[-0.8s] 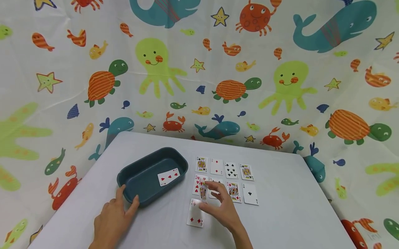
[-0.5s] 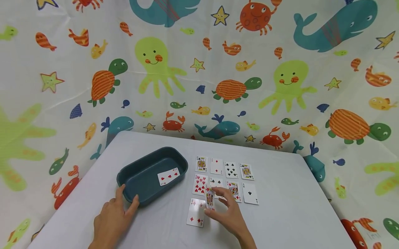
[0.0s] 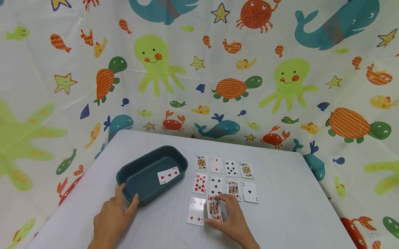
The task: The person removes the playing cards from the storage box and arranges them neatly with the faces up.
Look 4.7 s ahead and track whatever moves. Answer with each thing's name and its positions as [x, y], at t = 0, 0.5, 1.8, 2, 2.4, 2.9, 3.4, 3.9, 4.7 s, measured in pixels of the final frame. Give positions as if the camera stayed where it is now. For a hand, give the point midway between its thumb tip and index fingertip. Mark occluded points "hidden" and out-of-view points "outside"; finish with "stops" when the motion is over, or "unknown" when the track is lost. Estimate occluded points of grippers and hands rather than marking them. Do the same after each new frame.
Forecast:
king of hearts card: [214, 208] [215, 214] [220, 220] stops
right hand: [207, 211] [208, 216] [198, 200] [195, 195] [185, 187] [171, 176] [160, 167] [154, 165] [158, 174]

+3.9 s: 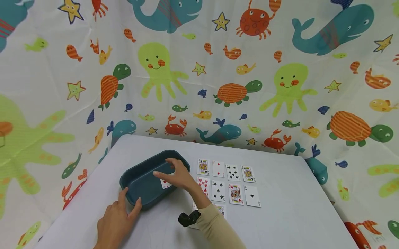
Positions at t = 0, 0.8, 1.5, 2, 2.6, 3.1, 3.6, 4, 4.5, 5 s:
three of hearts card: [167, 182] [165, 180] [165, 179] [165, 178] [163, 174] [167, 173] [176, 178] [186, 187] [206, 203] [222, 211]
right hand: [157, 168] [161, 178] [160, 180] [159, 180] [157, 174] [160, 172] [168, 177] [179, 186] [199, 203] [216, 218]

